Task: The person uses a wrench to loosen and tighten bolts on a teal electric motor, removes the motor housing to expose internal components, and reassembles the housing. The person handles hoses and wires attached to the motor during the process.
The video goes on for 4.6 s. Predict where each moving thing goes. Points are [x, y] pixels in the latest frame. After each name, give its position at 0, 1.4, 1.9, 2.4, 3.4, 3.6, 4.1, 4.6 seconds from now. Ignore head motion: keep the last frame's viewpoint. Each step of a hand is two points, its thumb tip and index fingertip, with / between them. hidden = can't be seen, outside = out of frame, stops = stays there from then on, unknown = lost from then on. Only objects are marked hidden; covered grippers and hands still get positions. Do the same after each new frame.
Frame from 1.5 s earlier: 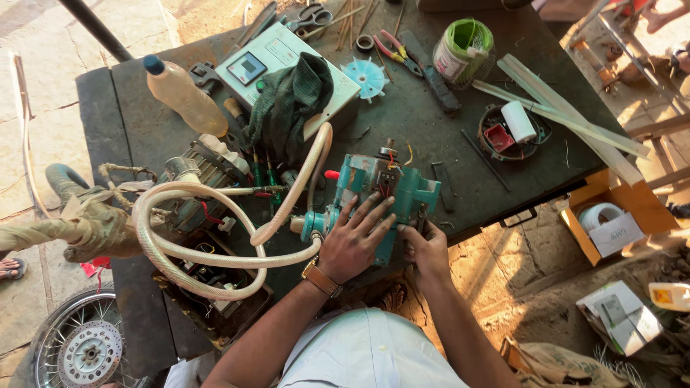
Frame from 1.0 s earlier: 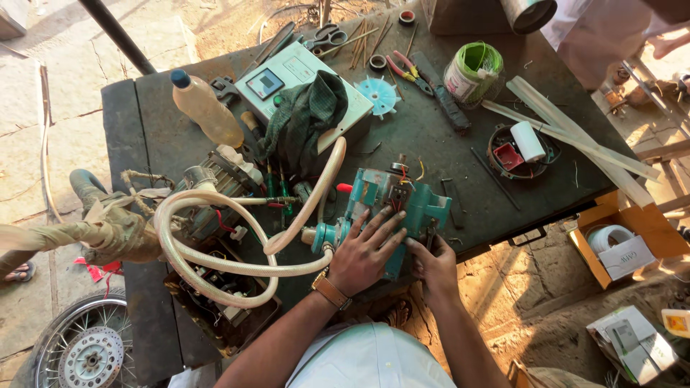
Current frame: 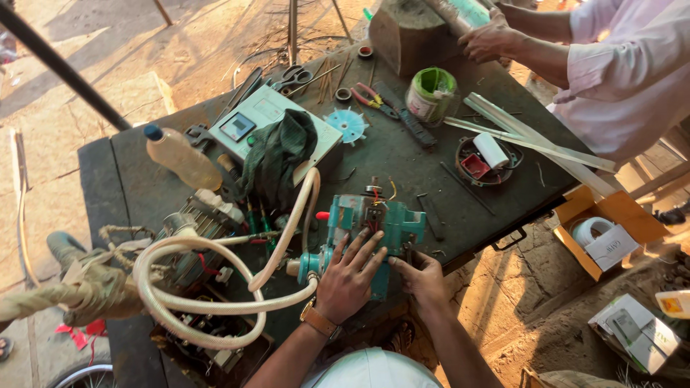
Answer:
teal electric pump motor: [364, 235] [363, 244] [364, 244] [357, 253] [356, 256] [357, 255] [357, 249] [368, 238]
steel open-ended wrench: [410, 253] [434, 269] [437, 278] [517, 197] hidden hidden [475, 150] [469, 198]
long coiled braided hose: [199, 291] [199, 291] [199, 291] [241, 292] [261, 304] [260, 305] [263, 299] [234, 281]
short looped braided hose: [293, 221] [293, 221] [293, 221] [283, 216] [277, 218] [277, 218] [280, 214] [292, 213]
left hand: [364, 273]/[384, 248] outside [382, 292]/[394, 270] [391, 273]/[395, 257] [392, 282]/[390, 267] [392, 281]/[390, 266] [393, 277]/[390, 262] [381, 266]/[379, 248]
right hand: [390, 261]/[393, 258] [416, 274]/[422, 272] [436, 281]/[430, 279] [495, 195]/[498, 193] [474, 159]/[474, 153] [476, 156]/[476, 150] [486, 156]/[481, 150] [465, 201]/[463, 202]

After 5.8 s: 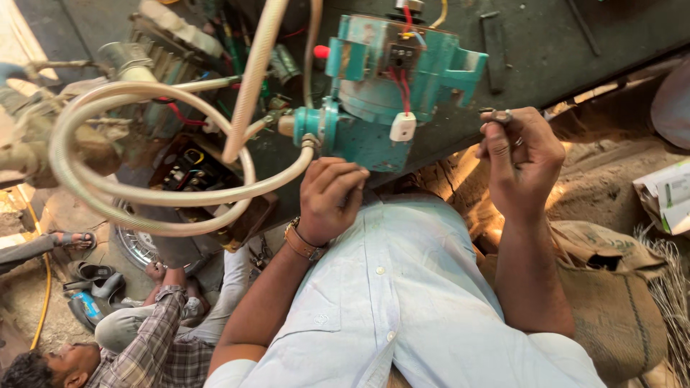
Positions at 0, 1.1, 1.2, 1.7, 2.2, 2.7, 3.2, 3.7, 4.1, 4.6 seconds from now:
teal electric pump motor: [383, 92] [383, 89] [384, 89] [394, 92] [410, 82] [400, 75] [403, 64] [393, 72] [395, 84] [392, 88]
steel open-ended wrench: [496, 117] [498, 58] [498, 60] [508, 79] outside outside [482, 8] outside [415, 39] [431, 58]
long coiled braided hose: [156, 160] [156, 160] [160, 157] [175, 164] [189, 159] [182, 156] [231, 167] [245, 202] [256, 218] [301, 250]
short looped braided hose: [261, 59] [261, 59] [267, 45] [276, 25] [311, 32] [304, 33] [375, 54] [382, 75] [391, 80] [392, 88]
left hand: [359, 180]/[363, 172] [285, 113]/[304, 115] [283, 109]/[299, 114] [301, 122]/[312, 118] [302, 116]/[311, 110] [312, 117]/[316, 107] [343, 105]/[330, 92] [358, 146]/[303, 108] [360, 175]/[348, 162] [140, 244]/[166, 239]
right hand: [492, 121]/[488, 120] [476, 43]/[481, 60] [476, 45]/[481, 61] [492, 68]/[491, 67] [443, 1]/[455, 21] [441, 7]/[467, 26] [463, 20]/[480, 39] outside [426, 55]/[410, 52] [446, 32]/outside

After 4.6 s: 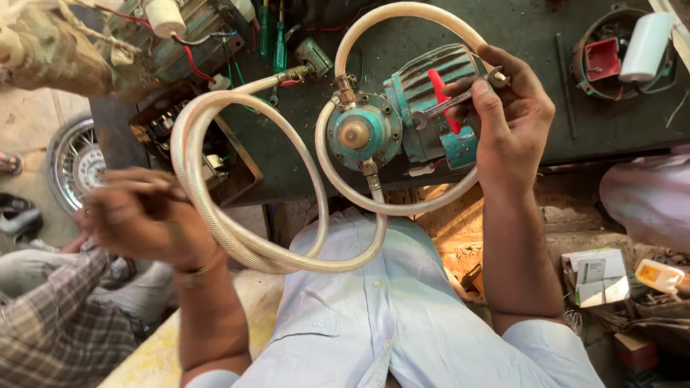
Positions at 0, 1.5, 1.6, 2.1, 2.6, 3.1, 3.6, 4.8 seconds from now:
teal electric pump motor: [415, 113] [431, 103] [429, 102] [423, 104] [423, 105] [422, 108] [428, 111] [425, 114]
steel open-ended wrench: [458, 99] [420, 125] [421, 126] [451, 124] [468, 128] [475, 123] [475, 125] [479, 127]
left hand: [121, 185]/[148, 188] [392, 116]/[395, 103] [389, 110]/[395, 105] [378, 109]/[385, 105] [373, 112]/[382, 104] [370, 115]/[386, 107] [360, 103]/[384, 94] [378, 152]/[386, 122]
right hand: [478, 82]/[482, 49] [418, 136]/[420, 121] [421, 132]/[424, 121] [446, 119]/[444, 105] [464, 120]/[463, 106] [470, 123]/[492, 107] [473, 124]/[492, 109] [477, 127]/[498, 113]

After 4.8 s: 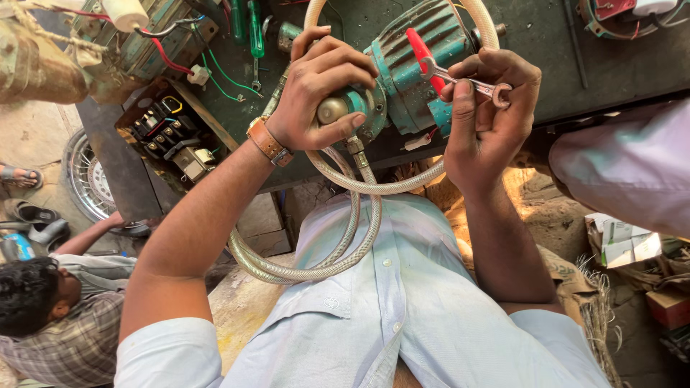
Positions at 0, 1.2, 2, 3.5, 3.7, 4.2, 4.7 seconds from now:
teal electric pump motor: [404, 75] [405, 72] [407, 66] [412, 68] [412, 67] stops
steel open-ended wrench: [466, 83] [466, 99] [451, 102] [643, 88] [611, 107] [434, 102] [400, 108]
long coiled braided hose: [302, 232] [302, 233] [315, 228] [308, 221] [307, 220] [301, 223] [291, 221]
short looped braided hose: [401, 84] [396, 78] [399, 74] [404, 69] [405, 69] [405, 71] [398, 80]
left hand: [359, 123]/[367, 90] [353, 126]/[369, 70] [352, 116]/[354, 82] [352, 112]/[357, 76] [352, 111]/[358, 75] [355, 115]/[362, 75] [360, 117]/[364, 77]
right hand: [464, 82]/[486, 64] [454, 101]/[471, 80] [446, 118]/[464, 99] [666, 93]/[683, 69] [663, 96]/[670, 77] [442, 98]/[439, 86] [405, 99]/[399, 90]

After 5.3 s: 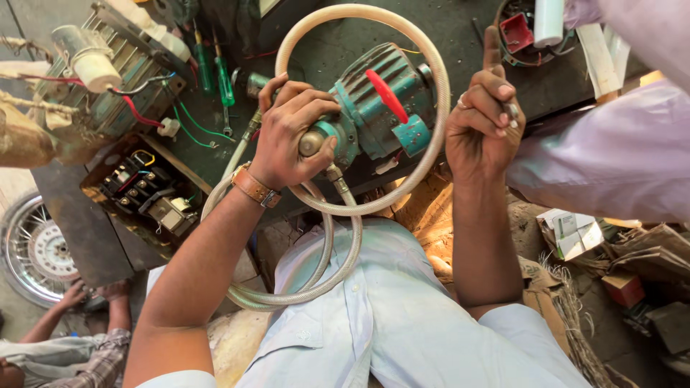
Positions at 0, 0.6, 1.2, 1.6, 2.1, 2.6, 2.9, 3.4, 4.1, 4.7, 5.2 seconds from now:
steel open-ended wrench: [510, 111] [447, 108] [392, 106] [427, 106] [468, 106] [507, 106] [436, 178] [396, 163] [386, 169] [383, 171] [369, 178]
right hand: [498, 66]/[493, 43] [395, 152]/[385, 151] [366, 104]/[393, 72] [364, 120]/[375, 121] [356, 126]/[371, 132] [522, 128]/[501, 107] [454, 143]/[440, 153] [388, 174]/[386, 169] [376, 180]/[379, 181] [381, 182]/[373, 184] [364, 198]/[367, 190]

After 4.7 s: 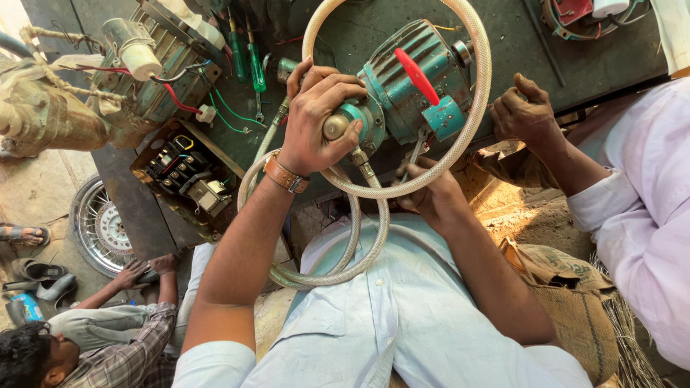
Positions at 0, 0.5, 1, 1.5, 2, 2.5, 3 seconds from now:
steel open-ended wrench: [414, 156] [400, 164] [392, 163] [391, 163] [394, 161] stops
left hand: [359, 130]/[362, 97] [360, 130]/[361, 98] [360, 130]/[363, 99] [361, 131]/[365, 91] [391, 157]/[388, 85] [384, 144]/[379, 96] [371, 107]/[379, 81]
right hand: [411, 168]/[403, 170] [394, 184]/[397, 176] [390, 175]/[395, 179] [388, 170]/[392, 178] [387, 164]/[389, 170] [386, 163]/[384, 157] [384, 163]/[387, 156]

